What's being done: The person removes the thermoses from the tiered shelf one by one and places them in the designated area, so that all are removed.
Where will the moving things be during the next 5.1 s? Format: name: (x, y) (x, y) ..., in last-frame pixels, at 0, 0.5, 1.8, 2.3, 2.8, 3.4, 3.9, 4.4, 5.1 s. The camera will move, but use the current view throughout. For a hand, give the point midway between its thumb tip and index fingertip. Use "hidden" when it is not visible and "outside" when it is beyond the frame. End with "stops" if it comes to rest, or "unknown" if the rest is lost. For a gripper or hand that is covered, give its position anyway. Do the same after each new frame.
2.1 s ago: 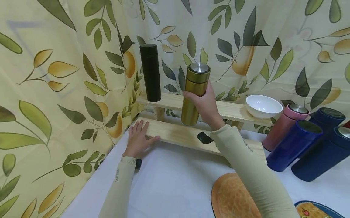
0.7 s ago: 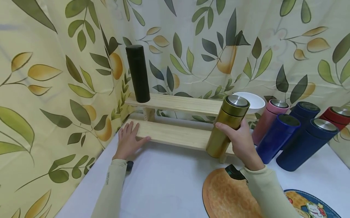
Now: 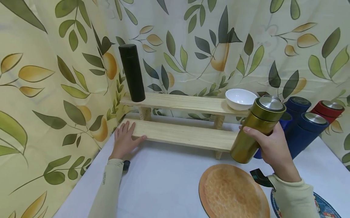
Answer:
gold thermos: (256, 130) (291, 132) (340, 146) (336, 148) (329, 149) (327, 147) stops
right hand: (253, 119) (288, 117) (349, 131) (345, 136) (338, 137) stops

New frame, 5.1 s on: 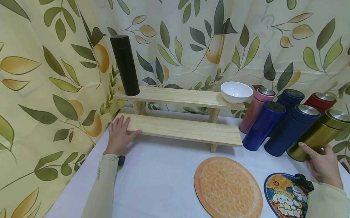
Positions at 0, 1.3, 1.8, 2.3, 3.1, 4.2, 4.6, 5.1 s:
gold thermos: (319, 136) (307, 135) stops

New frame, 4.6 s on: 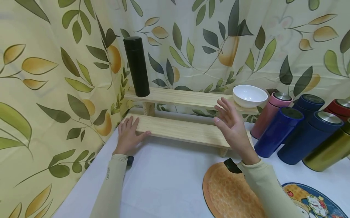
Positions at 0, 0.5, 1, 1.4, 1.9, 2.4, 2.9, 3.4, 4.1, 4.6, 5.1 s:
black thermos: (137, 67) (137, 67) (137, 67) (137, 67) (137, 67) (137, 67) (137, 67) (137, 67) (140, 69) (140, 70) (144, 71)
right hand: (223, 108) (204, 101) (187, 95) (175, 90) (161, 81) (154, 75) (151, 65) (145, 61) (143, 66) (143, 67) (147, 68)

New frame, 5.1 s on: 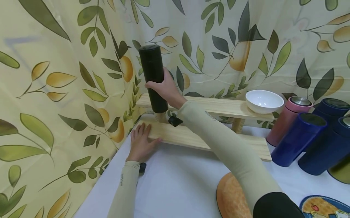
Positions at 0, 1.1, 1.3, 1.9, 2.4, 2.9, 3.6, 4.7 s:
black thermos: (155, 79) (179, 97) (185, 99) (215, 109) (241, 116) (266, 128) (296, 144) (309, 159)
right hand: (157, 76) (180, 93) (186, 95) (215, 104) (240, 110) (263, 122) (291, 137) (305, 148)

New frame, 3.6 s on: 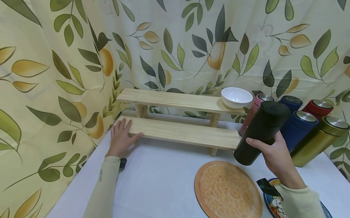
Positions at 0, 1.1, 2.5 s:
black thermos: (261, 133) (271, 146) hidden
right hand: (258, 128) (269, 138) unknown

